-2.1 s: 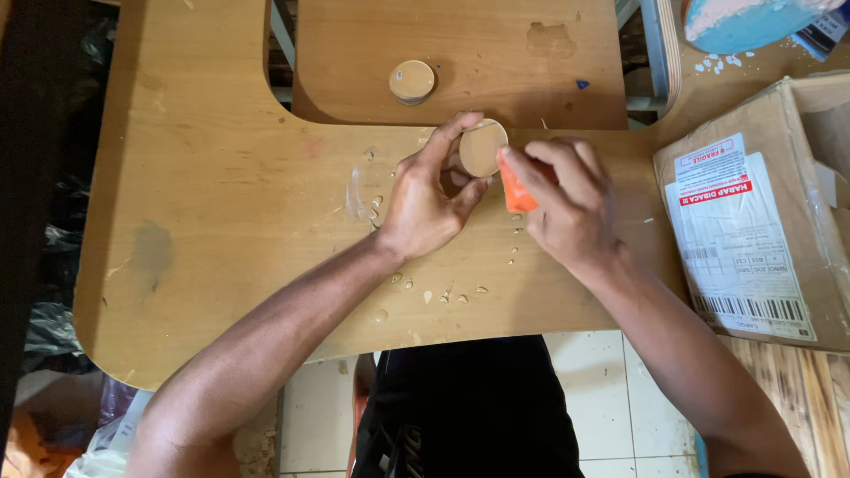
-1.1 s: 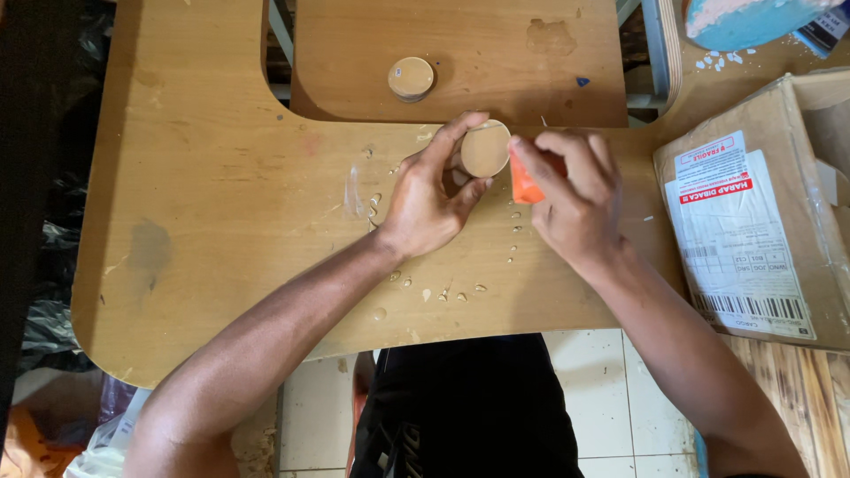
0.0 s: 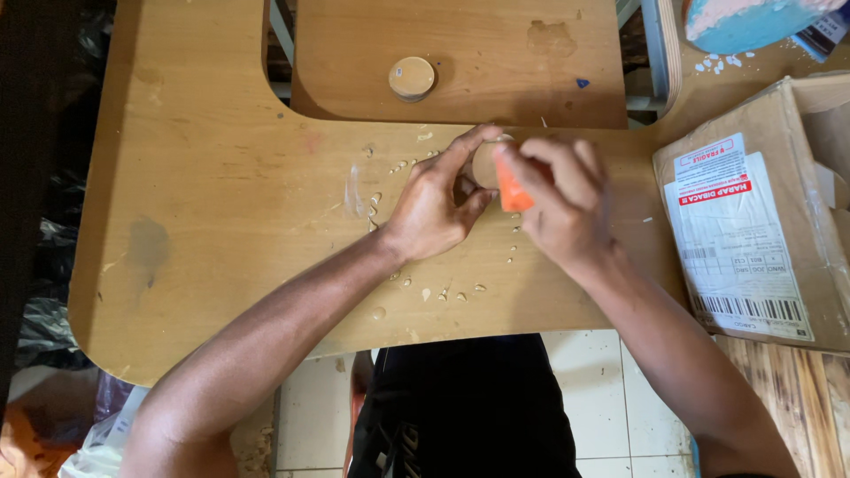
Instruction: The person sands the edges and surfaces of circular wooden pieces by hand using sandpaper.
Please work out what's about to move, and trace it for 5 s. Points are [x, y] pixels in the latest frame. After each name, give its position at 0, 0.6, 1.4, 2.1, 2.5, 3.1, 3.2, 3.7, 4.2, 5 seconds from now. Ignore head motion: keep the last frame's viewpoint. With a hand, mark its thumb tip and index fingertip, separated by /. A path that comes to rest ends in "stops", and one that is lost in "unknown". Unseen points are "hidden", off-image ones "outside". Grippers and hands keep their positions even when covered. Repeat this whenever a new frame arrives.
orange sandpaper: [514, 182] [500, 191] [508, 183] [518, 177] [510, 181] [508, 184] [512, 174] [497, 189] [494, 196] [505, 185]
right hand: [535, 168]/[501, 147] [519, 173]/[488, 159] [529, 166]/[495, 150] [540, 163]/[505, 143] [525, 168]/[493, 152] [530, 170]/[496, 148] [535, 161]/[504, 141] [519, 174]/[485, 159] [511, 179]/[480, 166] [523, 169]/[492, 152]

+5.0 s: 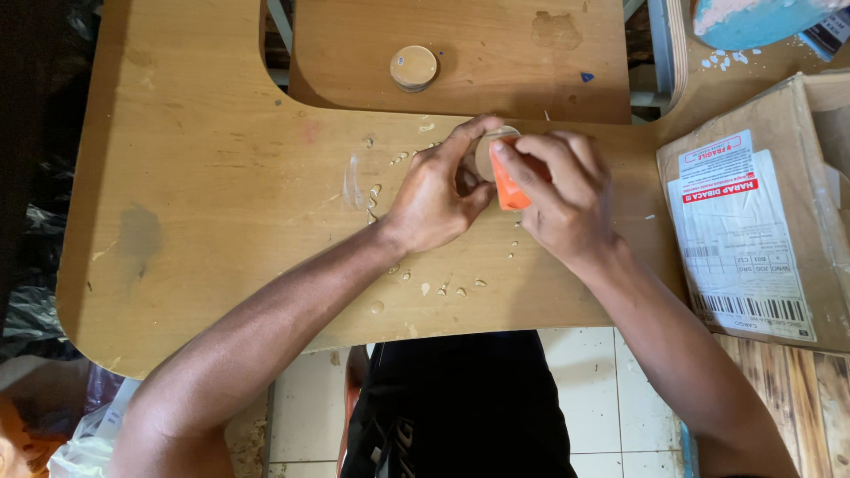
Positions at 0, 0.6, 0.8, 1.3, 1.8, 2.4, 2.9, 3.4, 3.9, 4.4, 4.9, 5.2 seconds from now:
round wooden disc: [497, 153] [496, 151] [497, 148] [491, 139] [493, 146] [481, 137] [479, 142] [488, 150] [479, 142] stops
orange sandpaper: [510, 179] [521, 175] [502, 199] [530, 174] [552, 143] [527, 156] [524, 162] [534, 155] [522, 160] [532, 153] [524, 167] [525, 169]
left hand: [493, 188]/[499, 123] [490, 185]/[495, 122] [485, 184]/[492, 120] [497, 173]/[494, 104] [484, 179]/[487, 115] [465, 167]/[491, 104] [478, 152]/[472, 114] [487, 161]/[486, 129] [481, 151]/[472, 131] [483, 153]/[476, 138] [481, 156]/[465, 147] [482, 158]/[468, 145]
right hand: [529, 163]/[497, 145] [540, 158]/[506, 140] [513, 177]/[482, 168] [551, 157]/[518, 140] [562, 157]/[553, 153] [524, 166]/[515, 161] [522, 165]/[516, 159] [525, 161]/[522, 153] [510, 161]/[510, 174] [527, 163]/[526, 171] [523, 175]/[516, 178] [529, 173]/[523, 172]

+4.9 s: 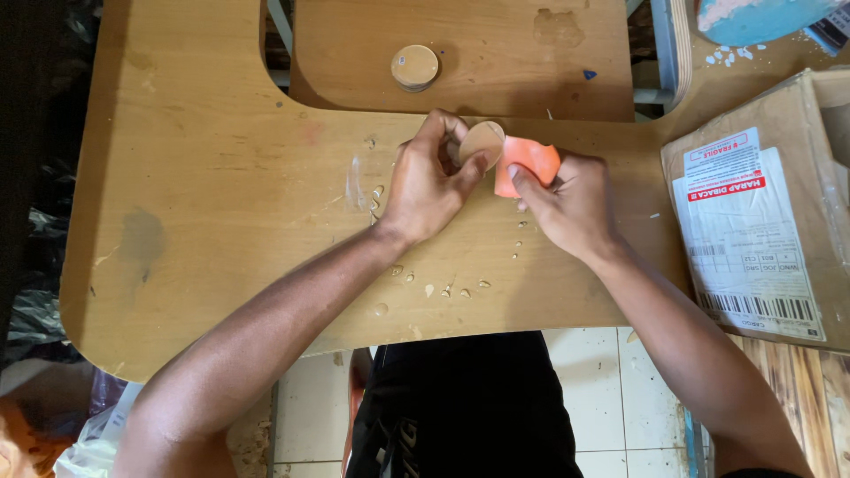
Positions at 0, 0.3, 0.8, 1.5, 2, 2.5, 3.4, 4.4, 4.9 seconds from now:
left hand: [483, 156]/[466, 147] [484, 158]/[469, 145] [487, 157]/[484, 142] [482, 154]/[482, 145] [488, 156]/[485, 144] [485, 151]/[482, 145] [493, 153]/[487, 149] stops
right hand: [525, 174]/[518, 177] [531, 173]/[525, 171] [538, 155]/[532, 165] [529, 175]/[521, 184] [536, 161]/[527, 161] [527, 170]/[522, 180] [525, 173]/[515, 173] [523, 173]/[512, 185] [532, 166]/[521, 165]

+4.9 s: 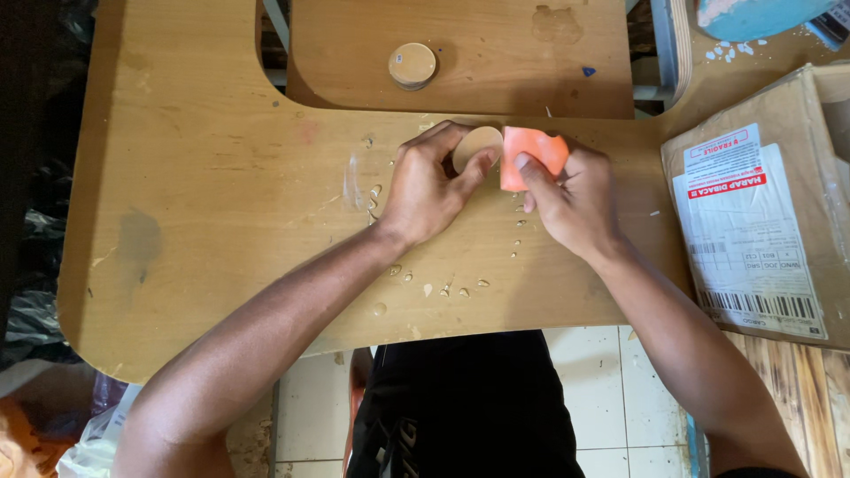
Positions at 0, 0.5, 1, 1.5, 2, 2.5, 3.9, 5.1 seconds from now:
orange sandpaper: [533, 157] [520, 174] [534, 159] [522, 173] [530, 161] [522, 169] [516, 175] [533, 159]
right hand: [531, 164]/[519, 164] [519, 177]/[516, 198] [528, 166]/[519, 173] [518, 179]/[510, 190] [524, 169]/[518, 178] [519, 178]/[512, 189] [518, 182]/[510, 186] [520, 165]/[512, 173]

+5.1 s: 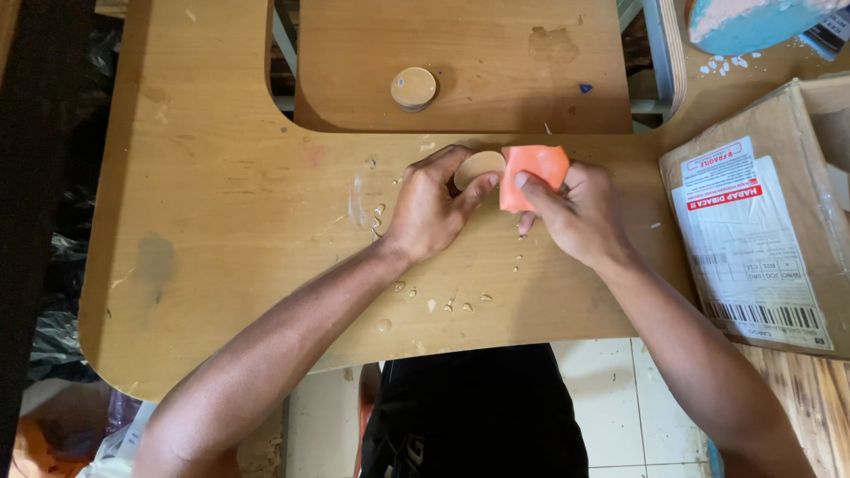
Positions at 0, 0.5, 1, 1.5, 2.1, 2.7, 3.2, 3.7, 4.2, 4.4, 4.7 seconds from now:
round wooden disc: [479, 171] [474, 169] [478, 165] [481, 168] [479, 171] [480, 174] [482, 174] [480, 172] [473, 161] [443, 128] [411, 99]
orange sandpaper: [533, 175] [516, 188] [527, 178] [516, 190] [525, 182] [521, 188] [533, 176] [533, 177] [524, 184] [516, 188] [513, 189]
left hand: [496, 174]/[486, 175] [482, 178]/[484, 167] [485, 181]/[477, 161] [491, 180]/[485, 173] [489, 179]/[483, 176] [491, 186]/[483, 175] [493, 187]/[484, 184] [491, 184]/[487, 171] [479, 174]/[486, 156] [449, 153]/[452, 95] [436, 123]/[413, 68]
right hand: [520, 181]/[513, 189] [516, 197]/[511, 207] [522, 184]/[517, 193] [518, 198]/[513, 205] [525, 188]/[517, 182] [520, 186]/[517, 200] [520, 173]/[528, 198] [525, 171]/[520, 188] [518, 179]/[535, 206] [507, 188]/[516, 209] [514, 191]/[497, 180]

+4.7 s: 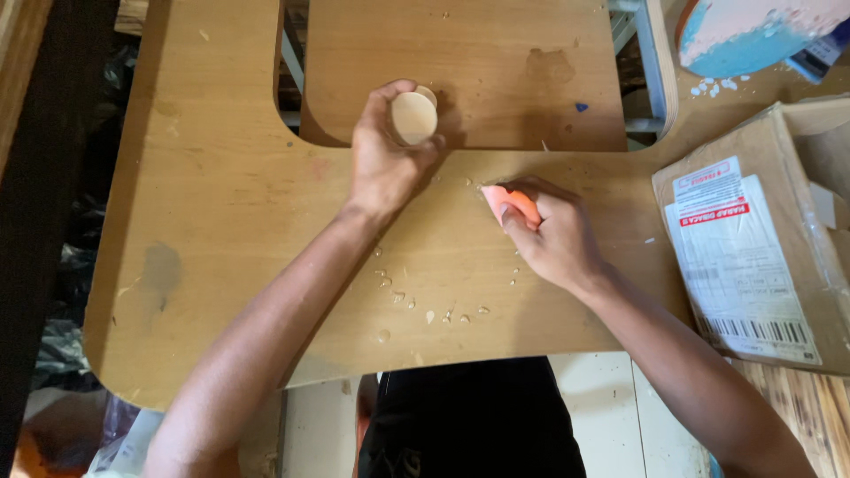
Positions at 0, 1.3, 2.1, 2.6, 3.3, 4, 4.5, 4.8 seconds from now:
round wooden disc: [413, 118] [425, 94] [432, 102] [436, 103] hidden hidden [302, 155] [302, 155]
orange sandpaper: [511, 204] [507, 209] [511, 213] [510, 214] [504, 202] [383, 219] [364, 247] [350, 255]
left hand: [437, 141]/[415, 89] [442, 131]/[439, 85] [426, 133]/[448, 107] [427, 133]/[451, 105] [413, 137]/[431, 99] [350, 112]/[365, 79] [735, 224]/[723, 227] [747, 241]/[714, 253]
right hand: [511, 206]/[495, 195] [502, 208]/[491, 206] [508, 212]/[497, 210] [507, 212]/[499, 211] [494, 199]/[481, 190] [390, 216]/[377, 205] [362, 248]/[356, 233] [359, 247]/[347, 238]

